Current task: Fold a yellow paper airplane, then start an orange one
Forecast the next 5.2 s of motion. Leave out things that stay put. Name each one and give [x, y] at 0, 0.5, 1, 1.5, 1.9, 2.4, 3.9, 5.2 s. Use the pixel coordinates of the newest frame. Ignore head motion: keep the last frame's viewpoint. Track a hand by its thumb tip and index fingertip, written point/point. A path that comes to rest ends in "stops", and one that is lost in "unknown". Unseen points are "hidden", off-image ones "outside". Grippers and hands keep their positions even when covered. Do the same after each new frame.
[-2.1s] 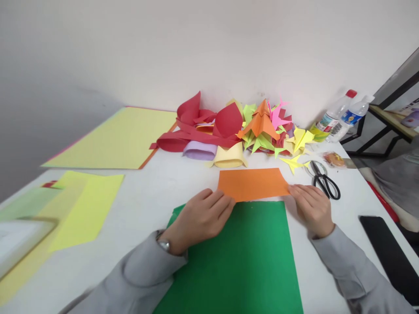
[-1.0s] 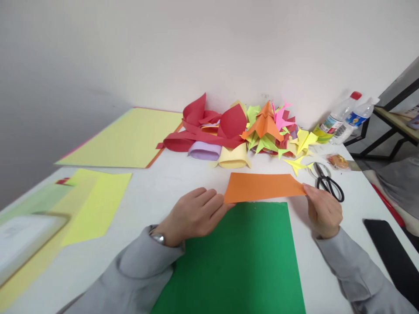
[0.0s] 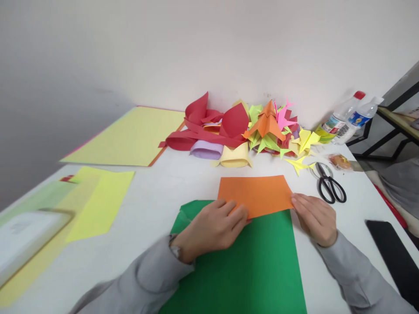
orange paper sheet: [254, 196] [245, 186] [246, 183] [252, 192] [259, 197] [261, 200] [274, 186] [244, 189]
left hand: [248, 217]/[242, 218] [241, 205]/[243, 203] [238, 200]/[243, 197] [248, 213]/[251, 208] [260, 226]/[262, 219] [260, 233]/[265, 224] [236, 201]/[239, 200] [243, 210]/[248, 207]
right hand: [297, 208]/[290, 200] [292, 203]/[281, 196] [288, 201]/[277, 196] [279, 210]/[271, 206] [273, 226]/[264, 218] [274, 227]/[264, 223] [291, 205]/[281, 199] [286, 205]/[281, 202]

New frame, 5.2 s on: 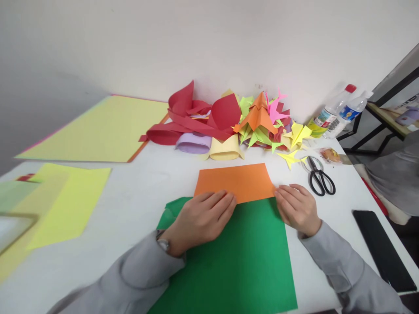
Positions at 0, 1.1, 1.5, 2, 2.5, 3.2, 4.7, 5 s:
orange paper sheet: [234, 184] [243, 191] [257, 181] [260, 178] [247, 188] [252, 194] [243, 191] [242, 193]
left hand: [232, 206]/[238, 203] [247, 219]/[249, 215] [233, 201]/[235, 200] [216, 190]/[222, 192] [238, 209]/[242, 206] [250, 223]/[254, 215] [244, 215]/[249, 209] [246, 219]/[248, 216]
right hand: [278, 200]/[272, 196] [263, 216]/[255, 213] [282, 200]/[270, 195] [287, 194]/[278, 189] [275, 203]/[265, 198] [260, 219]/[253, 215] [266, 215]/[257, 212] [266, 218]/[258, 216]

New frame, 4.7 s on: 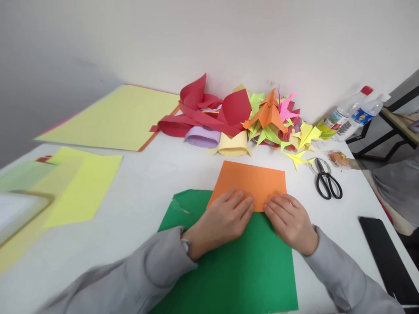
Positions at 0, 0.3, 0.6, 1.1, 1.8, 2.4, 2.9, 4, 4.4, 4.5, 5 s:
orange paper sheet: [250, 188] [249, 190] [262, 181] [267, 174] [250, 189] [248, 194] [230, 175] [227, 174] [254, 209] [252, 209] [241, 199]
left hand: [250, 212]/[254, 207] [252, 216]/[254, 213] [240, 200]/[244, 200] [222, 181]/[229, 176] [238, 187]/[239, 181] [247, 191]/[247, 185] [229, 174]/[228, 165] [228, 175]/[226, 165] [252, 200]/[250, 192] [251, 200]/[251, 193] [242, 192]/[240, 182]
right hand: [271, 213]/[262, 210] [272, 217]/[263, 214] [288, 203]/[277, 198] [305, 193]/[300, 189] [285, 198]/[282, 202] [283, 199]/[281, 209] [321, 179]/[319, 177] [320, 176]/[321, 173] [283, 201]/[282, 215] [285, 198]/[287, 216] [324, 180]/[321, 177]

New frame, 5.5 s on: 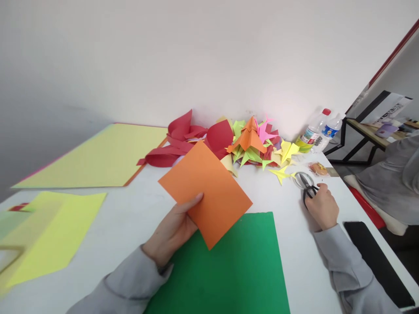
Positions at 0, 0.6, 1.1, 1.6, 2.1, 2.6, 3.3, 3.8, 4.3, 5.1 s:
orange paper sheet: [205, 192] [203, 191] [204, 192] [206, 193] [206, 192] [214, 199] [219, 204] [209, 209] [215, 203] [217, 203]
black-handled scissors: [308, 189] [288, 213] [278, 232] [278, 233] [278, 233] [278, 230] [278, 220] [275, 221] [275, 223] [269, 229]
left hand: [205, 196]/[202, 180] [203, 195]/[200, 182] [204, 194]/[201, 181] [205, 195]/[201, 181] [205, 195]/[202, 181] [211, 197]/[208, 184] [198, 209]/[209, 196] [221, 228]/[217, 206] [225, 219]/[218, 199] [219, 210]/[221, 206]
right hand: [311, 196]/[317, 185] [309, 206]/[268, 205] [298, 217]/[252, 228] [297, 218]/[251, 230] [298, 219]/[254, 230] [296, 219]/[252, 229] [290, 216]/[260, 219] [286, 214]/[257, 217] [282, 209]/[257, 220] [277, 214]/[251, 226]

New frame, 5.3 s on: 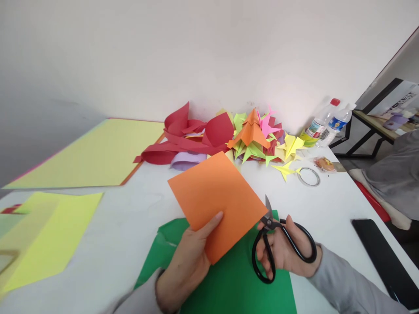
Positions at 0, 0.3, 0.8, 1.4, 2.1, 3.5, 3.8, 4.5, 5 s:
orange paper sheet: [218, 204] [214, 195] [222, 203] [220, 204] [211, 193] [210, 191] [209, 191] [207, 192] [212, 193]
left hand: [224, 213]/[221, 204] [222, 209]/[217, 198] [224, 213]/[223, 199] [220, 207]/[217, 193] [219, 203]/[214, 189] [219, 203]/[215, 188] [218, 202]/[213, 186] [216, 202]/[213, 187] [220, 204]/[216, 189]
right hand: [286, 211]/[258, 230] [292, 210]/[258, 229] [291, 206]/[258, 224] [291, 206]/[260, 222] [290, 210]/[258, 222] [298, 208]/[264, 228] [298, 209]/[265, 229] [296, 213]/[262, 234] [298, 213]/[275, 250]

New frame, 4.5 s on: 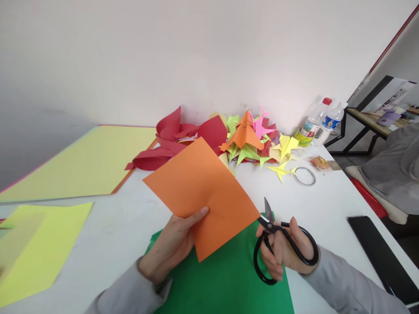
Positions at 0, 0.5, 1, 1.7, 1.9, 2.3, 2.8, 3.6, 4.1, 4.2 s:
orange paper sheet: [201, 196] [205, 198] [202, 196] [210, 202] [210, 201] [205, 198] [209, 201] [214, 205] [210, 200] [209, 199]
left hand: [210, 207]/[207, 191] [213, 208]/[211, 193] [211, 208]/[208, 192] [216, 210]/[211, 193] [214, 210]/[210, 193] [214, 207]/[210, 192] [215, 209]/[211, 193] [218, 213]/[214, 195] [215, 211]/[211, 193] [215, 210]/[210, 193]
right hand: [290, 214]/[257, 237] [292, 214]/[270, 253] [293, 213]/[275, 259] [288, 214]/[271, 263] [290, 213]/[271, 262] [292, 215]/[274, 260] [290, 214]/[272, 262] [289, 217]/[267, 254] [292, 216]/[273, 259] [293, 216]/[273, 257]

